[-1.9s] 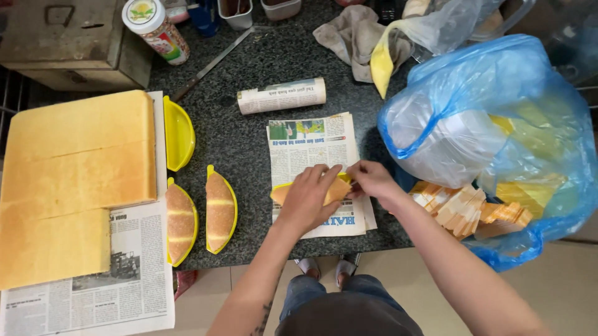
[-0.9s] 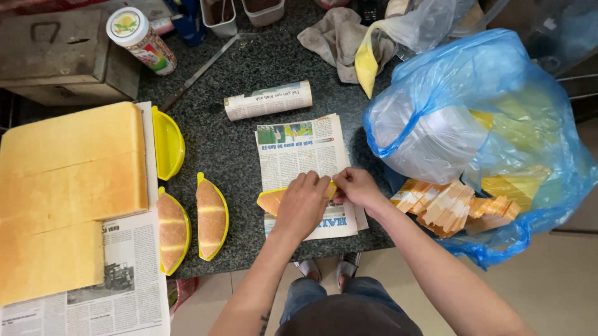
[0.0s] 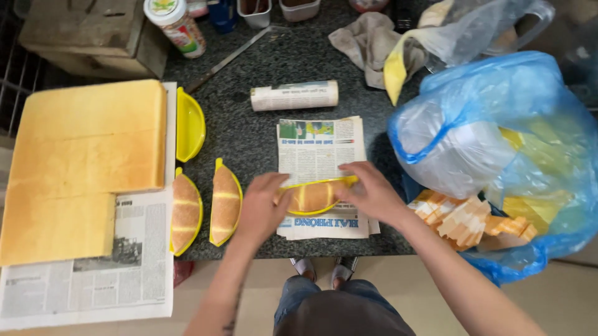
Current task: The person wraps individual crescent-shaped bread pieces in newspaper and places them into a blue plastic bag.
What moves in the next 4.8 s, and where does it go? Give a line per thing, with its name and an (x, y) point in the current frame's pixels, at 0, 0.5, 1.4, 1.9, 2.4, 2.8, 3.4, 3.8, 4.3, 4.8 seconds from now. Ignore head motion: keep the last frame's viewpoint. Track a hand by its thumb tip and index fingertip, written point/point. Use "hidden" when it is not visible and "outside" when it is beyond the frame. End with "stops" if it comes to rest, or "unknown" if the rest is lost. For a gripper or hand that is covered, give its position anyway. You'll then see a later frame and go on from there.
crescent-shaped sponge cake: (315, 197) (311, 198) (229, 106) (224, 119) stops
yellow banana-shaped tray: (316, 200) (312, 200) (235, 106) (226, 122) stops
newspaper wrapping sheet: (294, 96) (294, 96) (294, 96) (294, 96) (297, 92) (321, 122) (321, 135) (319, 139) (321, 145) (323, 121)
left hand: (290, 193)/(289, 176) (289, 208)/(285, 195) (239, 125)/(203, 88) (260, 101)/(241, 69) (302, 111)/(315, 67) (322, 138)/(346, 105) (324, 147)/(342, 121) (317, 145)/(329, 132) (324, 118)/(317, 122) (322, 93)/(316, 93)
right hand: (336, 192)/(340, 166) (324, 216)/(327, 182) (342, 150)/(339, 166) (333, 177)/(338, 164) (328, 188)/(334, 185) (328, 190)/(331, 183) (330, 190)/(332, 184) (326, 159)/(327, 141) (322, 183)/(323, 167) (313, 157)/(321, 142)

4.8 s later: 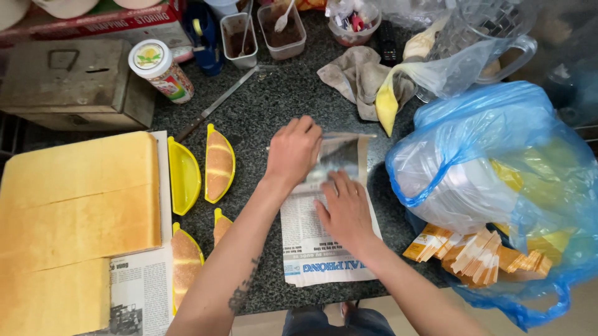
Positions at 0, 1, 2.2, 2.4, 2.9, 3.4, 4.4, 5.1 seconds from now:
newspaper wrapping sheet: (323, 166) (326, 193) (321, 195) (324, 193) (321, 194) (321, 197) (320, 204) (327, 221)
left hand: (320, 139)/(314, 140) (325, 212)/(324, 209) (312, 179)/(322, 162) (319, 185)/(315, 184) (321, 178)/(324, 172) (314, 163)/(317, 160) (318, 167)/(319, 162) (316, 157)/(322, 148)
right hand: (316, 203)/(323, 187) (369, 180)/(347, 182) (325, 184)/(334, 180) (325, 183)/(333, 180) (322, 178)/(329, 177) (324, 184)/(332, 182) (331, 188)/(339, 186) (361, 243)/(374, 237)

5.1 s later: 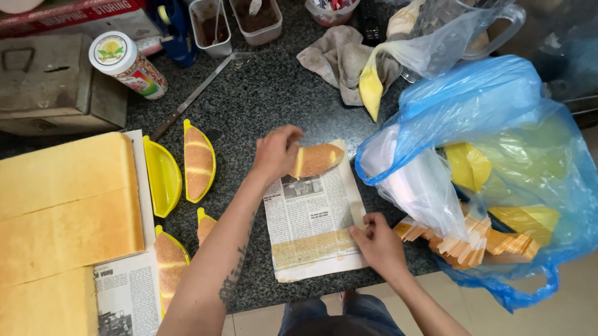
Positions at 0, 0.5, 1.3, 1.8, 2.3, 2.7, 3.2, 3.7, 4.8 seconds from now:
crescent-shaped sponge cake: (305, 161) (302, 163) (302, 163) (302, 163) (302, 163) (311, 161) (294, 139) (323, 219) (297, 224)
yellow banana-shaped tray: (163, 178) (163, 178) (160, 170) (256, 170) (315, 220) (308, 219) (308, 219) (311, 221) (298, 229)
left hand: (298, 146)/(305, 136) (235, 138)/(235, 139) (183, 202)/(171, 170) (245, 213)/(244, 208) (298, 220)/(306, 203) (313, 180)/(332, 139) (300, 160)/(300, 99) (326, 236)/(344, 191) (281, 241)/(278, 205)
right hand: (350, 231)/(363, 224) (334, 219)/(337, 203) (322, 211)/(322, 199) (337, 238)/(334, 224) (349, 231)/(346, 226) (343, 228)/(345, 227) (344, 228)/(344, 225) (354, 231)/(348, 227) (309, 249)/(308, 203)

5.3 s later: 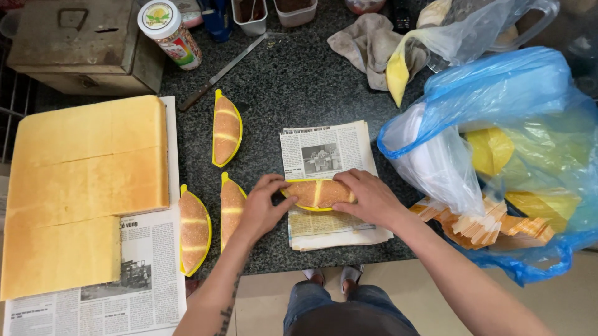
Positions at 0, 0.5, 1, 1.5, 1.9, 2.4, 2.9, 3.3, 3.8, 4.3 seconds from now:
left hand: (296, 198)/(290, 183) (297, 199)/(292, 184) (302, 205)/(297, 166) (341, 211)/(351, 173) (346, 190)/(347, 183) (348, 190)/(349, 191) (285, 193)/(280, 179) (297, 198)/(294, 188) (294, 197)/(289, 192) (314, 216)/(328, 172)
right hand: (334, 208)/(334, 180) (339, 210)/(342, 179) (336, 207)/(338, 181) (367, 172)/(360, 170) (359, 181)/(357, 184) (360, 181)/(358, 184) (347, 199)/(349, 174) (340, 205)/(340, 182) (331, 209)/(336, 182) (327, 202)/(336, 168)

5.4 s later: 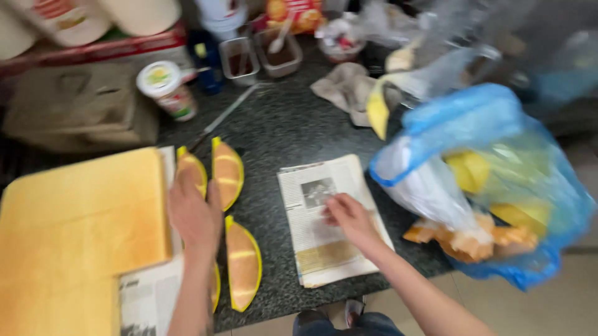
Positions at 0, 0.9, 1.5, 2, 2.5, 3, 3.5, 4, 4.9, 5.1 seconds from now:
crescent-shaped sponge cake: (191, 179) (191, 191) stops
yellow banana-shaped tray: (192, 179) (194, 193) stops
blue plastic bag: (486, 177) (486, 177) (486, 179) (551, 161) (497, 179) (514, 169) (564, 172) (529, 164) (504, 159) (510, 156)
bundle of orange paper labels: (470, 238) (470, 238) (470, 238) (594, 213) (525, 211) (522, 194) (554, 217) (510, 202) (592, 201) (592, 201)
left hand: (213, 182)/(189, 169) (423, 189)/(400, 150) (436, 166)/(412, 180) (552, 80)/(565, 8) (488, 175)/(438, 151) (499, 155)/(487, 109) (478, 178)/(454, 147) (454, 233)/(439, 210) (501, 173)/(512, 146) (514, 161)/(518, 134)
right hand: (329, 202)/(325, 203) (524, 164)/(500, 146) (538, 249)/(515, 256) outside (570, 216)/(551, 241) (577, 240)/(582, 233) outside (538, 232)/(536, 222) (527, 153)/(524, 148) (522, 142)/(525, 128)

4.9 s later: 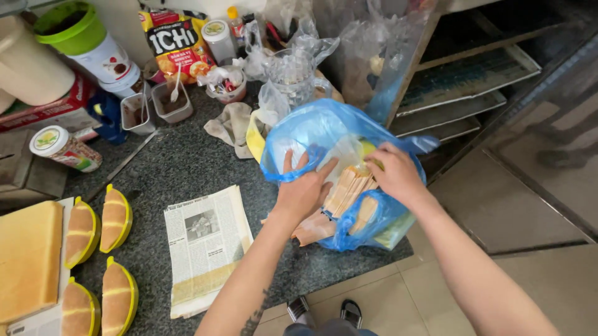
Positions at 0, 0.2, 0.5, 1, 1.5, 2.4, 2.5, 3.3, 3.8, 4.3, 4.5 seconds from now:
clear banana-shaped plastic lid: hidden hidden hidden hidden (350, 147) (354, 145) (356, 144) (379, 144) (262, 196) (205, 250) (207, 228)
left hand: (329, 187)/(333, 161) (330, 175)/(332, 151) (328, 175)/(334, 151) (331, 176)/(339, 153) (328, 158)/(333, 133) (328, 151)/(337, 128) (329, 147)/(338, 124) (331, 159)/(336, 137) (261, 222)/(260, 218) (211, 263)/(211, 251) (192, 235)/(199, 230)
right hand: (366, 165)/(365, 160) (350, 157)/(355, 143) (343, 161)/(352, 148) (359, 154)/(367, 147) (369, 168)/(377, 147) (379, 165)/(379, 156) (377, 166)/(377, 157) (393, 176)/(385, 188) (292, 219)/(281, 187) (202, 250)/(198, 230) (202, 227)/(201, 211)

